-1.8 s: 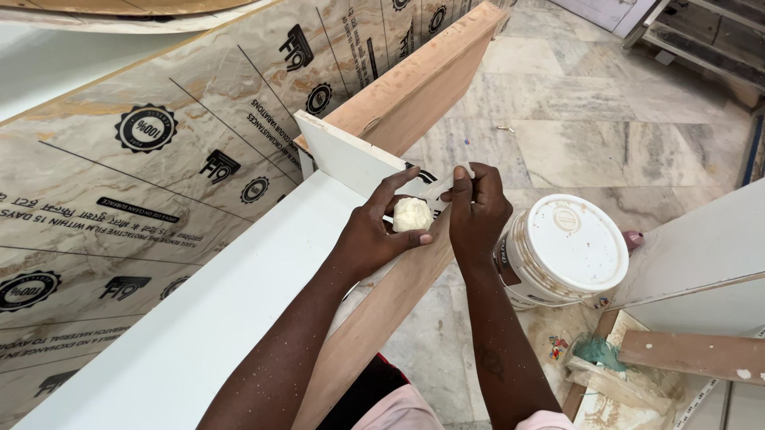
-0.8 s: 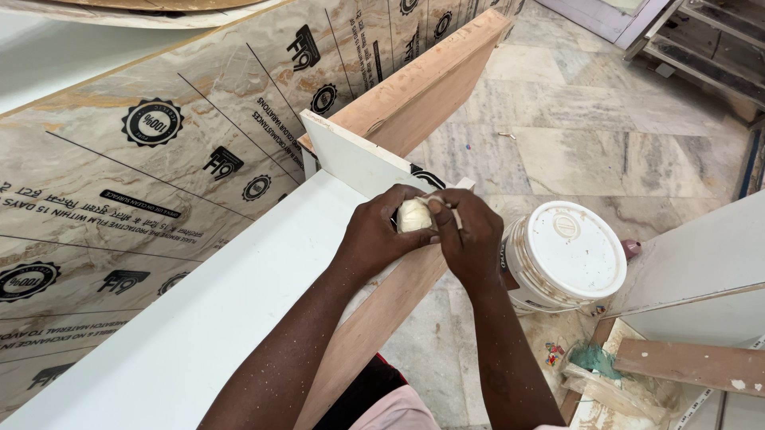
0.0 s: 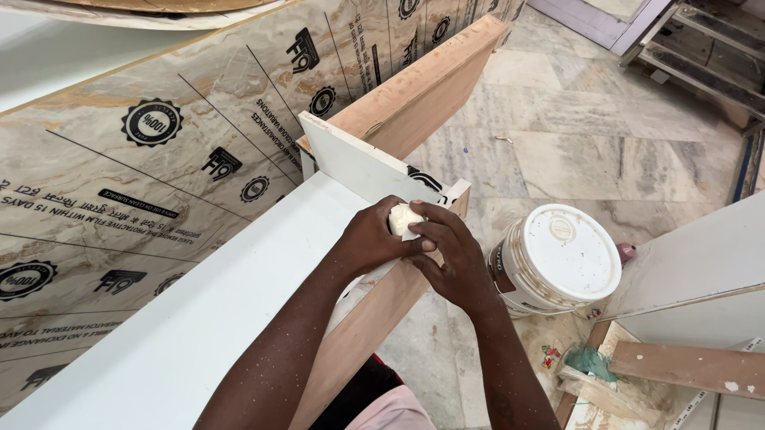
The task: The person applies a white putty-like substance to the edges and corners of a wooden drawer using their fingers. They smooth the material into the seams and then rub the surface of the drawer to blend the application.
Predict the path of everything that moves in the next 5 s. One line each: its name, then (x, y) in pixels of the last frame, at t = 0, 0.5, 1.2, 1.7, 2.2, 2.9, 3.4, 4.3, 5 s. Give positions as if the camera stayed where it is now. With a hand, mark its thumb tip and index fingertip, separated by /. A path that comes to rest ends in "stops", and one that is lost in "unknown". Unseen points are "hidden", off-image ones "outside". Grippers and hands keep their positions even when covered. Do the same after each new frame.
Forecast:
cream-white ball of masking tape: (404, 220) (402, 215) (413, 199) (403, 207) (383, 216) (391, 216) (395, 223) (395, 228) (395, 231)
left hand: (434, 251)/(409, 215) (429, 229)/(415, 216) (418, 197)/(420, 189) (395, 186)/(410, 197) (390, 183)/(391, 204) (414, 211)/(412, 193) (404, 199)/(400, 196) (404, 203)/(408, 215) (406, 205)/(411, 217)
right hand: (407, 259)/(416, 227) (411, 236)/(417, 216) (422, 208)/(422, 183) (399, 213)/(410, 195) (475, 222)/(479, 216) (443, 239)/(448, 236) (444, 241)/(449, 238) (486, 236)/(483, 235) (482, 225)/(474, 229)

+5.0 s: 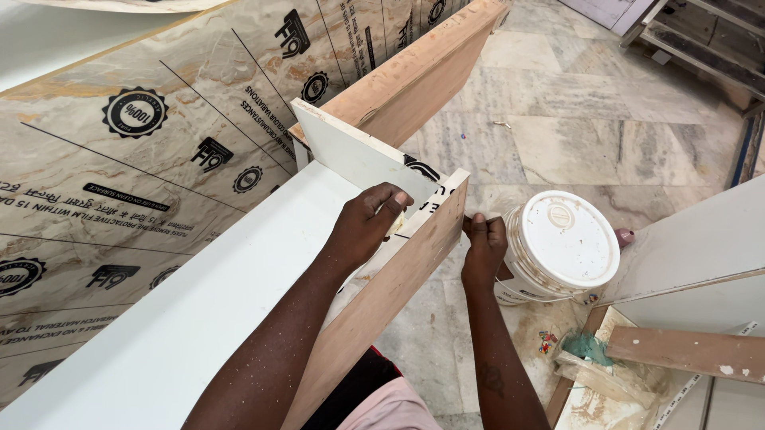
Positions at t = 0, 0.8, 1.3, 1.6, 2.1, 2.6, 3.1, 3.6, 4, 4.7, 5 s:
cream-white ball of masking tape: (392, 221) (394, 222) (394, 218) (379, 190) (400, 192) (398, 187) (399, 194) (402, 195) (401, 200) stops
strip of masking tape: (471, 217) hidden hidden (498, 158) (454, 158) (439, 182) (395, 216) hidden hidden hidden hidden
left hand: (403, 195)/(409, 207) (403, 196)/(410, 212) (399, 203)/(406, 204) (390, 209)/(390, 167) (414, 214)/(399, 174) (419, 216)/(408, 144) (421, 221)/(398, 174) (422, 216)/(399, 157) (421, 218)/(410, 166) (424, 219)/(402, 187) (417, 212)/(410, 187)
right hand: (480, 214)/(473, 218) (462, 192)/(458, 197) (455, 184)/(448, 189) (515, 153)/(510, 161) (464, 150)/(467, 159) (430, 189)/(426, 180) (402, 223)/(414, 201) (407, 209)/(416, 176) (399, 224)/(408, 181) (382, 250)/(404, 180) (398, 223)/(404, 180)

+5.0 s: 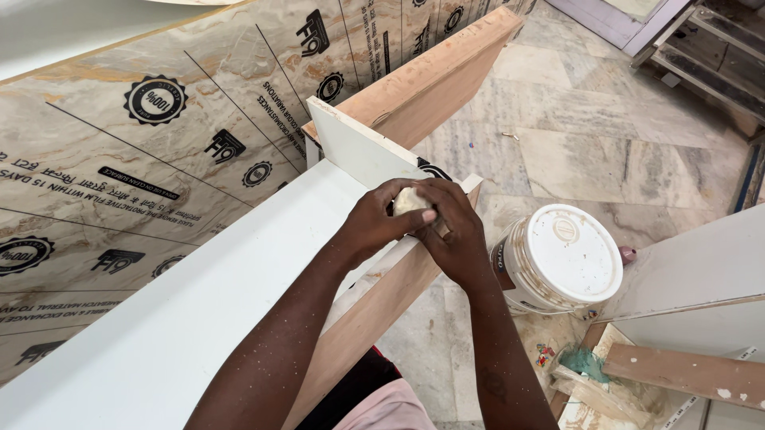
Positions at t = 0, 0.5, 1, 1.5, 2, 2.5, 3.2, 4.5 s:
cream-white ball of masking tape: (410, 203) (418, 196) (407, 200) (401, 207) (388, 196) (399, 205) stops
left hand: (431, 217)/(424, 193) (424, 197)/(423, 185) (410, 186)/(409, 180) (398, 173)/(409, 192) (415, 194)/(400, 183) (426, 206)/(413, 198) stops
right hand: (411, 227)/(420, 185) (426, 202)/(427, 179) (403, 212)/(408, 180) (490, 210)/(488, 203) (438, 268)/(444, 262) (448, 262)/(451, 263) (460, 248)/(465, 246) (486, 220)/(484, 231)

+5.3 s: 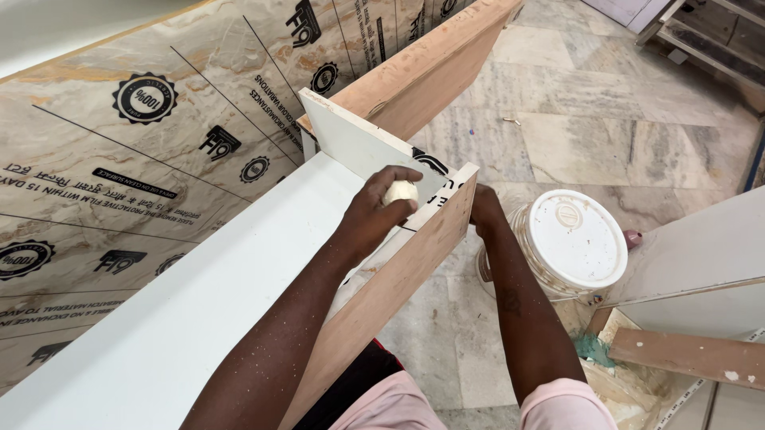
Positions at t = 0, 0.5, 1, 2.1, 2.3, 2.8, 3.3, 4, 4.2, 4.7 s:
cream-white ball of masking tape: (400, 195) (411, 189) (406, 186) (413, 189) (413, 191) (409, 191) (420, 186) (418, 182) (421, 185) (400, 190)
strip of masking tape: (509, 173) (519, 143) (467, 153) (444, 178) (442, 180) (441, 188) (441, 177) hidden hidden hidden
left hand: (418, 203)/(419, 181) (424, 211)/(411, 155) (409, 213)/(408, 140) (427, 207)/(410, 172) (430, 202)/(417, 166) (414, 180)/(413, 181) (403, 164)/(405, 197) (398, 164)/(403, 180) (392, 157)/(407, 184) (396, 167)/(412, 162)
right hand: (463, 188)/(459, 194) (531, 136)/(519, 143) (475, 146)/(469, 147) (442, 175)/(429, 170) (440, 180)/(431, 171) (398, 215)/(423, 170) (416, 199)/(429, 170) (404, 208)/(418, 167) (420, 196)/(423, 168) (399, 191)/(408, 156)

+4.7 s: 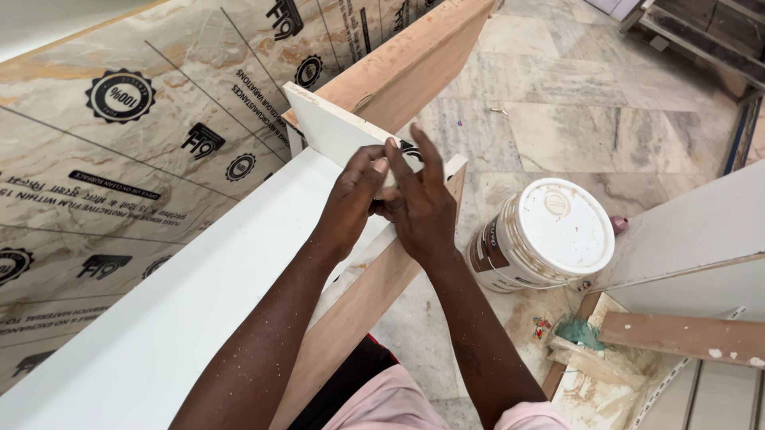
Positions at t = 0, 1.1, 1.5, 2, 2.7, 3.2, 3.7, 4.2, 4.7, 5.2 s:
cream-white ball of masking tape: (387, 182) (386, 205) (383, 203) (387, 204) (390, 205) (388, 206) (389, 210) (390, 199) (391, 168) (388, 172)
strip of masking tape: hidden hidden hidden hidden hidden hidden hidden hidden (458, 107) (414, 124)
left hand: (382, 158)/(399, 153) (421, 219)/(399, 203) (416, 217)/(397, 204) (420, 216)/(400, 206) (423, 217)/(404, 207) (421, 219)/(402, 206) (420, 220)/(402, 215) (398, 211)/(403, 192) (408, 187)/(385, 126) (409, 193)/(382, 120)
right hand: (386, 183)/(393, 147) (445, 236)/(449, 232) (452, 233)/(453, 227) (471, 230)/(471, 227) (468, 223)/(462, 225) (453, 208)/(445, 208) (442, 204)/(439, 206) (478, 154)/(475, 160) (478, 87)/(475, 100) (430, 103)/(436, 112)

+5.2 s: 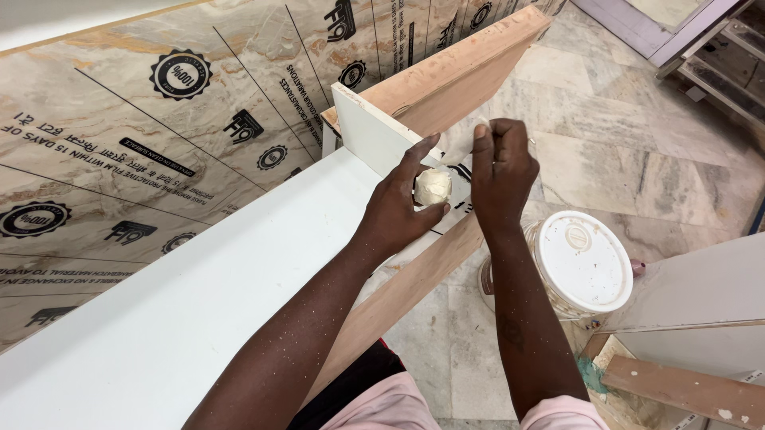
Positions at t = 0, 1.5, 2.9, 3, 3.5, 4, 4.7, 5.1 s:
cream-white ball of masking tape: (432, 186) (440, 181) (443, 200) (449, 194) (442, 175) (442, 188) (435, 171) (431, 162)
strip of masking tape: (464, 143) (462, 184) hidden hidden hidden hidden hidden hidden
left hand: (449, 209)/(433, 136) (461, 197)/(444, 170) (427, 159)/(436, 209) (422, 156)/(437, 195) (453, 167)/(452, 146) (430, 152)/(439, 189) (433, 187)/(419, 178) (458, 175)/(436, 148)
right hand: (484, 125)/(487, 135) (475, 183)/(476, 182) (437, 209)/(447, 180) (454, 196)/(454, 175) (464, 162)/(453, 166) (452, 209)/(464, 209) (401, 271)/(403, 250) (398, 295)/(398, 261)

